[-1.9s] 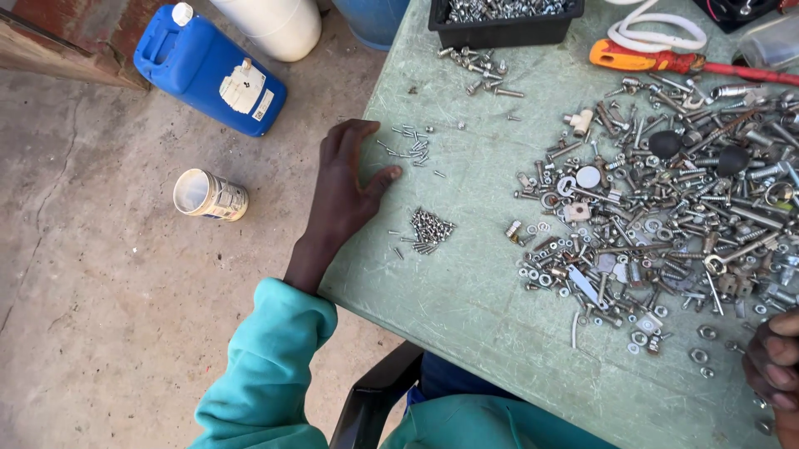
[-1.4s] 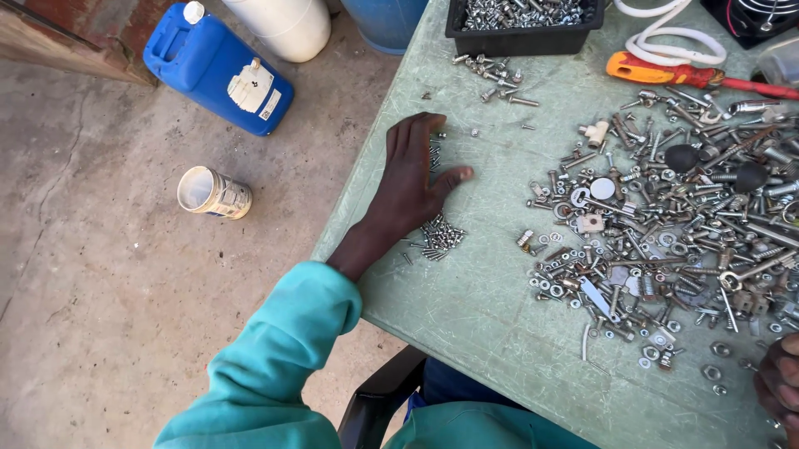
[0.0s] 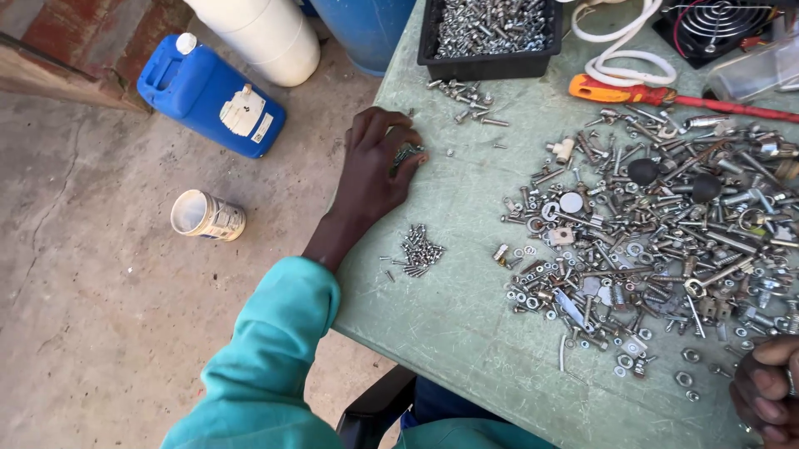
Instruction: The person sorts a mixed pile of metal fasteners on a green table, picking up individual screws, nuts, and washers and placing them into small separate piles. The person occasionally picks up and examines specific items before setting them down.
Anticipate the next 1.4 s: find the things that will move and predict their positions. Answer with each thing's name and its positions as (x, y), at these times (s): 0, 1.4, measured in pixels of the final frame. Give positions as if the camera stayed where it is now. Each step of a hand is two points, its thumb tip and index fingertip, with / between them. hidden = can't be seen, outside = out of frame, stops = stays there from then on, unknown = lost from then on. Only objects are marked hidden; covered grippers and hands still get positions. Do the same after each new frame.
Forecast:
left hand: (424, 153)/(417, 144) (420, 169)/(389, 112)

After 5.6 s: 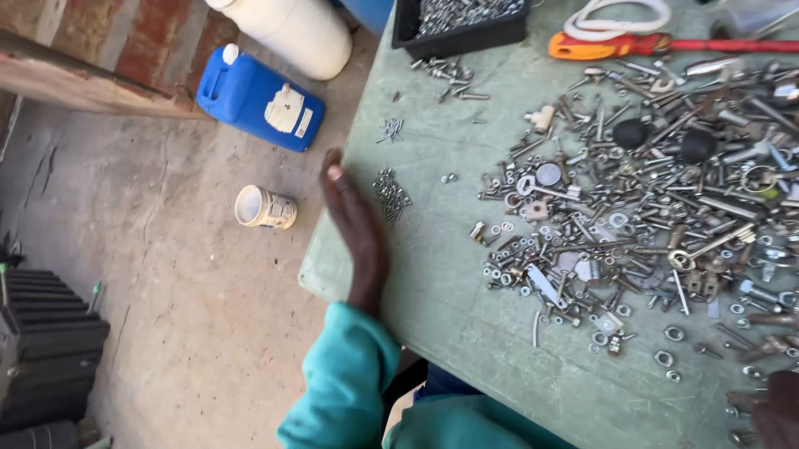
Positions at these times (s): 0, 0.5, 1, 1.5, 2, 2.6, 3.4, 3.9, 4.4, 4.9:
short silver pan-head screw: (452, 177) (452, 177) (452, 177) (452, 177) (452, 177) (452, 177) (452, 177) (452, 177) (547, 191) (681, 211)
left hand: (331, 172)/(333, 150) (381, 189)/(355, 145) (424, 189)/(430, 163) (355, 234)/(364, 228) (354, 237)/(351, 222) (362, 241)/(350, 234) (539, 339)/(538, 306) (333, 259)/(337, 249) (352, 232)/(360, 229) (632, 224)/(643, 229)

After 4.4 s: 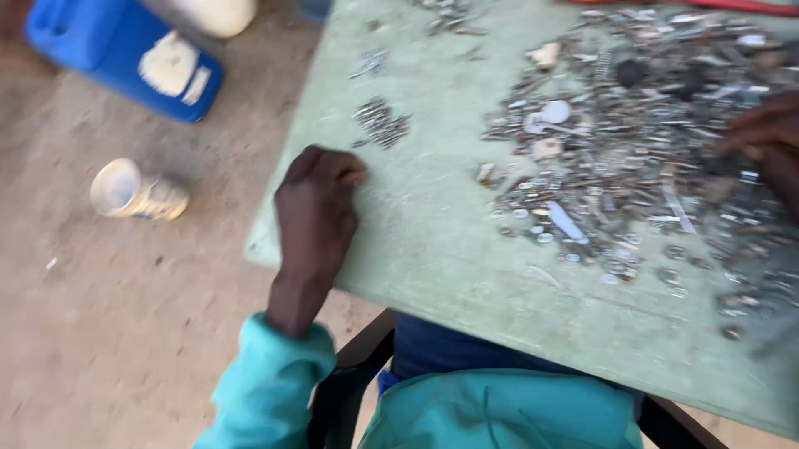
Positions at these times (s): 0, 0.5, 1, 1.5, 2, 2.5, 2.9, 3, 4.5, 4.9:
short silver pan-head screw: (496, 167) (698, 146) (690, 154) (699, 165) (694, 151) (695, 143) (685, 140) hidden (758, 120) (745, 128)
left hand: (348, 180)/(361, 175) (697, 144)/(702, 149) (669, 144)/(686, 131) (705, 138)/(718, 131) (706, 131)/(713, 126) (711, 130)/(713, 119) (691, 130)/(698, 132) (695, 142)/(698, 145) (685, 106)/(683, 88) (626, 176)/(629, 158)
right hand: (747, 145)/(719, 139) (740, 144)/(731, 130) (703, 165)/(721, 132) (713, 158)/(702, 199) (709, 159)/(702, 152) (739, 153)/(697, 177) (715, 149)/(749, 105) (727, 146)/(721, 120) (781, 128)/(745, 113) (764, 145)/(732, 122)

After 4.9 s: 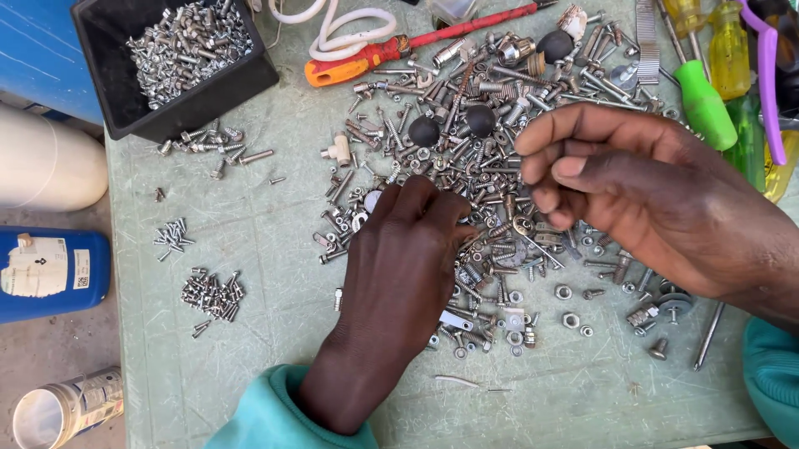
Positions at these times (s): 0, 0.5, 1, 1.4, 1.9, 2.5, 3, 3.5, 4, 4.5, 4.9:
short silver pan-head screw: (539, 155) (532, 168) (525, 180) (518, 186) (505, 195) hidden hidden (509, 202) (515, 191) hidden hidden
small silver round-head screw: hidden (467, 223) (467, 201) (477, 195) hidden hidden (463, 200) (479, 209) (481, 206) hidden hidden
left hand: (472, 233)/(463, 215) (463, 234)/(458, 226) (473, 211)/(453, 198) (473, 205)/(478, 182) (485, 211)/(482, 199) (443, 231)/(458, 215) (458, 204)/(462, 187) (467, 215)/(470, 200) (477, 213)/(465, 196) (488, 217)/(489, 171) (466, 225)/(493, 192)
right hand: (562, 170)/(524, 154) (584, 123)/(562, 158) (530, 195)/(498, 178) (530, 195)/(512, 172) (517, 201)/(496, 189) (554, 167)/(531, 158) (567, 146)/(558, 176) (522, 207)/(483, 192) (531, 205)/(511, 163) (555, 181)/(546, 155) (531, 204)/(541, 164)

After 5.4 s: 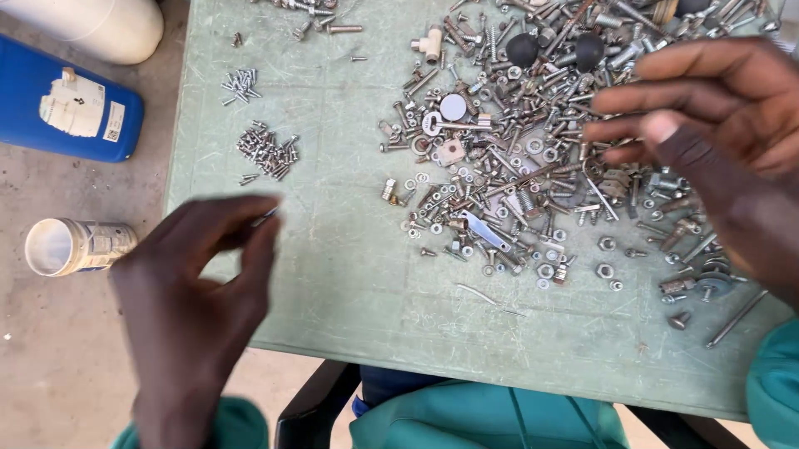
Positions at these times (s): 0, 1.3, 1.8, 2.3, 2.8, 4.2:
left hand: (265, 219)/(275, 207) (276, 261)/(299, 259) (317, 226)/(348, 191) (340, 288)/(390, 217) (349, 250)/(386, 209) (370, 241)/(374, 226)
right hand: (652, 113)/(646, 73) (559, 235)/(524, 204) (577, 198)/(565, 183) (523, 216)/(470, 233) (556, 178)/(517, 194) (702, 286)/(632, 238)

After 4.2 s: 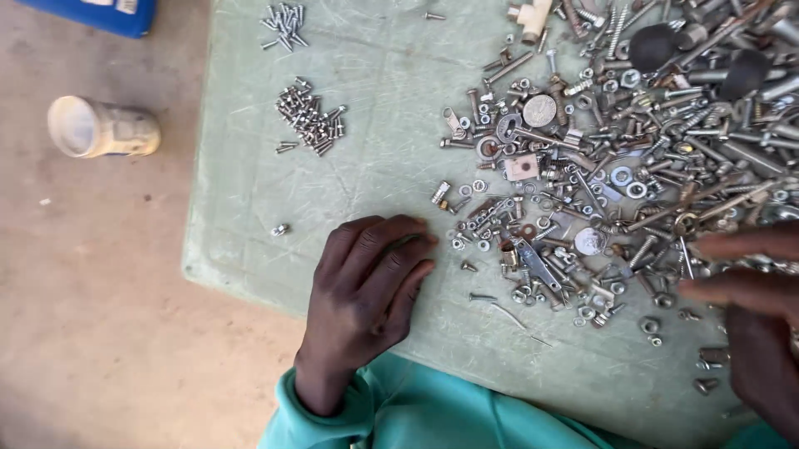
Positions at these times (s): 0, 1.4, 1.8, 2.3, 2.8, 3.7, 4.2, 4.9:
small thin steel screw: hidden hidden hidden (461, 107) (465, 114) (459, 110) (439, 116) (403, 105)
left hand: (425, 260)/(432, 243) (423, 167)/(470, 117) (453, 159)/(505, 110) (448, 113)/(464, 109) (455, 115)/(460, 111) (443, 115)/(450, 110) (423, 120)/(440, 107) (392, 109)/(408, 94)
right hand: (744, 347)/(692, 286) (639, 162)/(604, 160) (655, 172)/(610, 167) (654, 191)/(619, 189) (602, 159)/(587, 136) (623, 191)/(577, 167) (616, 133)/(523, 89) (496, 102)/(486, 80)

